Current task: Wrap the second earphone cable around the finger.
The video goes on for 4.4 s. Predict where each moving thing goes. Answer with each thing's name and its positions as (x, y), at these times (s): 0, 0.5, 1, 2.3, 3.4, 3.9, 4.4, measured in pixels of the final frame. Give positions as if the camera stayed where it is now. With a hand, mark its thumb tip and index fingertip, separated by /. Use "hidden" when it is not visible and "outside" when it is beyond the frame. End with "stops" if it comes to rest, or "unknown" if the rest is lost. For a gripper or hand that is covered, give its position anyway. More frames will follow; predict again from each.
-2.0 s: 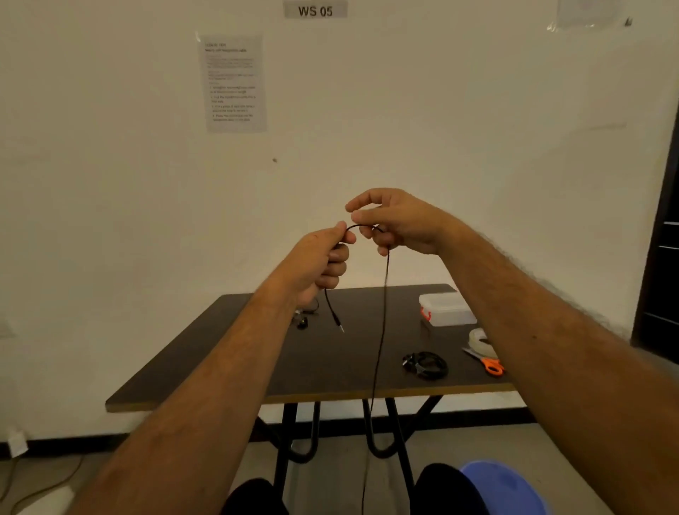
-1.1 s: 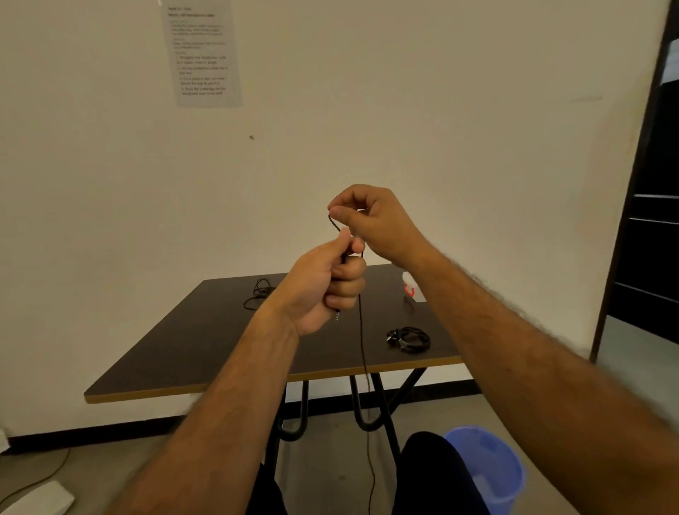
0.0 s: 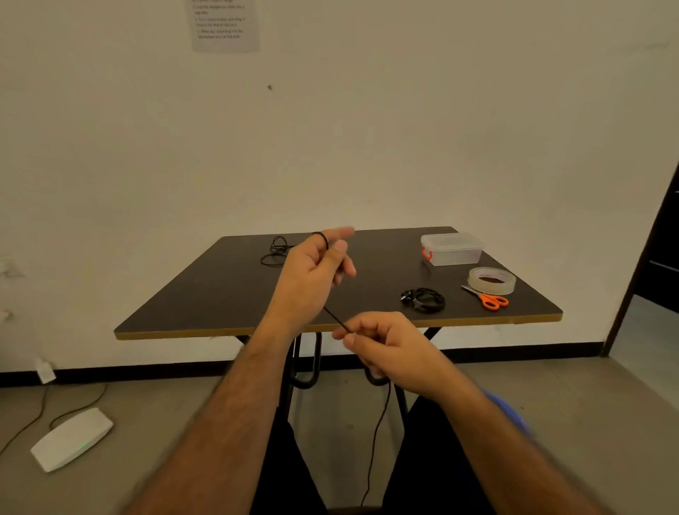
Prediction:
black earphone cable: (334, 316) (358, 316) (357, 305) (322, 336) (362, 330) (331, 349) (306, 331)
left hand: (339, 242)/(353, 227) (345, 288)/(360, 301) (346, 291)/(350, 330) (291, 251)/(314, 258) (352, 287)/(358, 317) (313, 273)/(326, 292) (279, 266)/(303, 279)
right hand: (344, 335)/(332, 338) (372, 306)/(355, 308) (370, 289)/(370, 288) (345, 367)/(327, 356) (356, 288)/(348, 290) (344, 368)/(332, 376) (349, 383)/(342, 384)

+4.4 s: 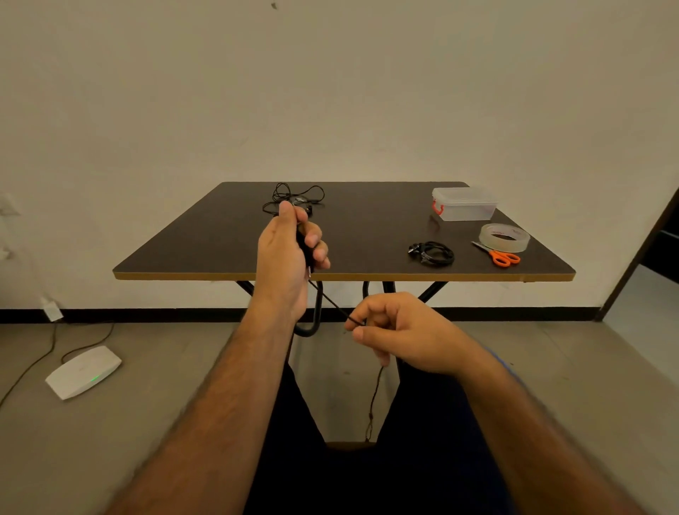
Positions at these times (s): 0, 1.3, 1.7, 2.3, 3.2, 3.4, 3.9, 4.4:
black earphone cable: (312, 274) (364, 279) (336, 263) (328, 270) (367, 284) (353, 267) (348, 275) (361, 291)
left hand: (285, 202)/(311, 218) (362, 228)/(368, 257) (297, 196)/(358, 217) (317, 214)/(356, 240) (362, 211)/(371, 235) (343, 199)/(361, 218) (348, 213)/(366, 235) (367, 254)/(372, 285)
right hand: (355, 328)/(348, 329) (362, 282)/(352, 291) (356, 327)/(345, 325) (373, 299)/(363, 301) (366, 262)/(350, 268) (356, 285)/(348, 301) (357, 306)/(344, 310) (367, 298)/(362, 299)

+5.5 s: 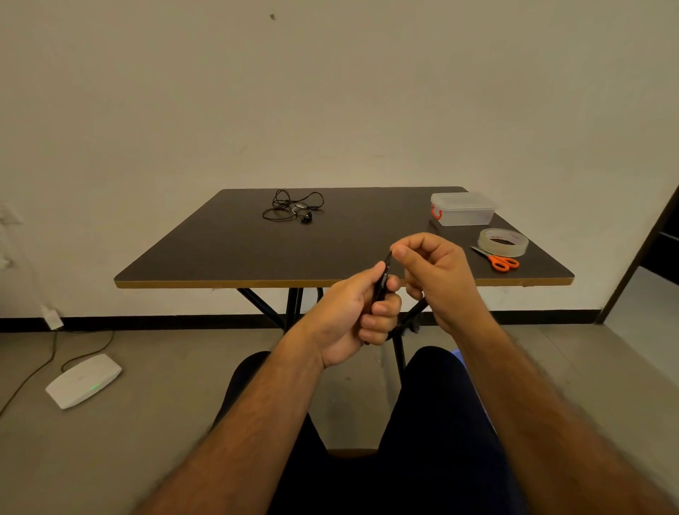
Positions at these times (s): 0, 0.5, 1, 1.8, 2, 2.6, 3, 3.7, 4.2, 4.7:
black earphone cable: (382, 287) (374, 288) (349, 276) (358, 295) (360, 298) (353, 305) (370, 309) (354, 306) (349, 266) (348, 248)
left hand: (382, 263)/(391, 290) (379, 262)/(382, 281) (344, 228)/(364, 247) (360, 262)/(375, 284) (361, 264)/(381, 289) (356, 264)/(371, 281) (391, 280)/(387, 307) (347, 253)/(357, 292) (348, 230)/(355, 251) (355, 226)/(347, 238)
right hand: (397, 247)/(393, 252) (381, 271)/(372, 283) (355, 313)/(345, 288) (358, 303)/(374, 266) (359, 297)/(376, 270) (361, 295)/(372, 265) (388, 283)/(368, 272) (364, 282)/(361, 287) (357, 244)/(356, 250) (354, 232)/(355, 239)

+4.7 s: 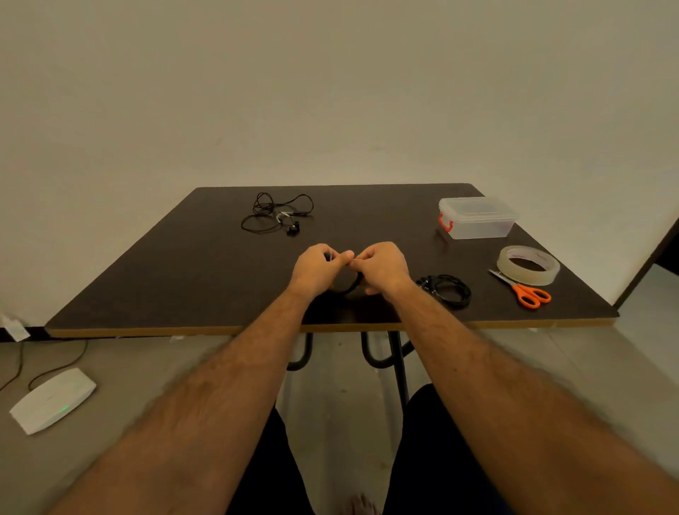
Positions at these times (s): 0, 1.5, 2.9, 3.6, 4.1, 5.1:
left hand: (351, 250)/(341, 263) (329, 274)/(311, 262) (334, 272)/(317, 273) (328, 287)/(316, 267) (327, 282)/(316, 265) (313, 268)/(321, 264)
right hand: (350, 258)/(351, 266) (351, 264)/(355, 266) (350, 258)/(355, 264) (352, 272)/(357, 269) (357, 266)/(357, 267) (351, 257)/(350, 259)

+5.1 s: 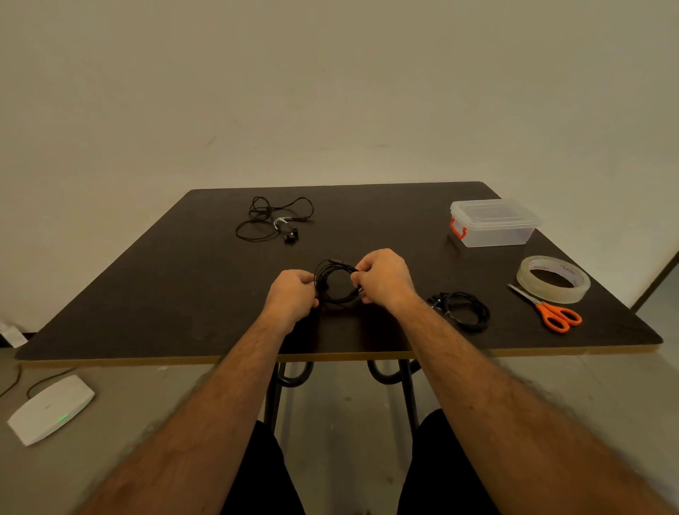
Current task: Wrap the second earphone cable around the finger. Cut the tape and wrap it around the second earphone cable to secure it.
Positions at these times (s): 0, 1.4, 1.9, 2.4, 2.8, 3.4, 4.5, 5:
orange-handled scissors: (550, 312) (550, 312) (550, 312) (550, 312) (550, 312) (550, 312) (550, 312) (560, 322)
left hand: (312, 284)/(321, 278) (324, 285)/(323, 279) (322, 284)/(320, 285) (324, 283)/(319, 292) (322, 288)/(314, 280) (318, 263)/(316, 264) (522, 283)/(508, 280) (516, 282)/(507, 283)
right hand: (354, 271)/(353, 274) (358, 282)/(358, 282) (355, 285)/(355, 283) (354, 286)/(355, 284) (348, 288)/(354, 285) (365, 261)/(366, 273) (552, 311)/(559, 296) (562, 325)/(567, 311)

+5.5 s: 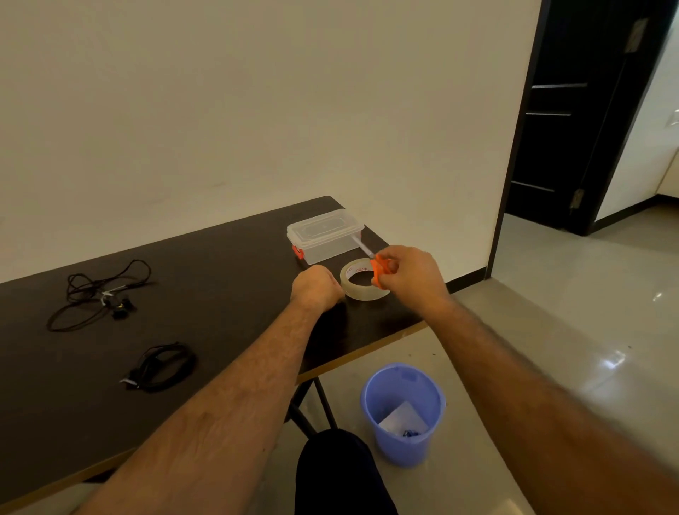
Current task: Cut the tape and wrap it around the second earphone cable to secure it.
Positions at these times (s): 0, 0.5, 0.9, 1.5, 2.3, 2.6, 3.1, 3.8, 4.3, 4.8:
orange-handled scissors: (376, 263) (372, 272) (372, 271) (384, 254) (363, 309) (364, 307) (361, 303) (369, 302) stops
roll of clear tape: (363, 279) (368, 273) (380, 277) (381, 278) (372, 276) stops
cut piece of clear tape: hidden hidden (348, 298) (348, 299) (347, 290) (345, 290) (335, 285) (351, 262) (356, 267) (341, 273)
left hand: (345, 295)/(340, 294) (340, 288)/(330, 287) (331, 304)/(330, 303) (334, 299)/(333, 300) (333, 295)/(336, 298) (331, 296)/(334, 299) (323, 283)/(320, 281) (346, 271)/(349, 269) (356, 280)/(359, 274) (336, 271)/(338, 267)
right hand: (372, 275)/(376, 254) (373, 284)/(381, 270) (370, 280)/(384, 265) (376, 257)/(385, 262) (356, 293)/(354, 329) (355, 293)/(356, 325) (357, 308)/(364, 315) (366, 311)/(375, 279) (370, 301)/(381, 276) (368, 268)/(374, 273)

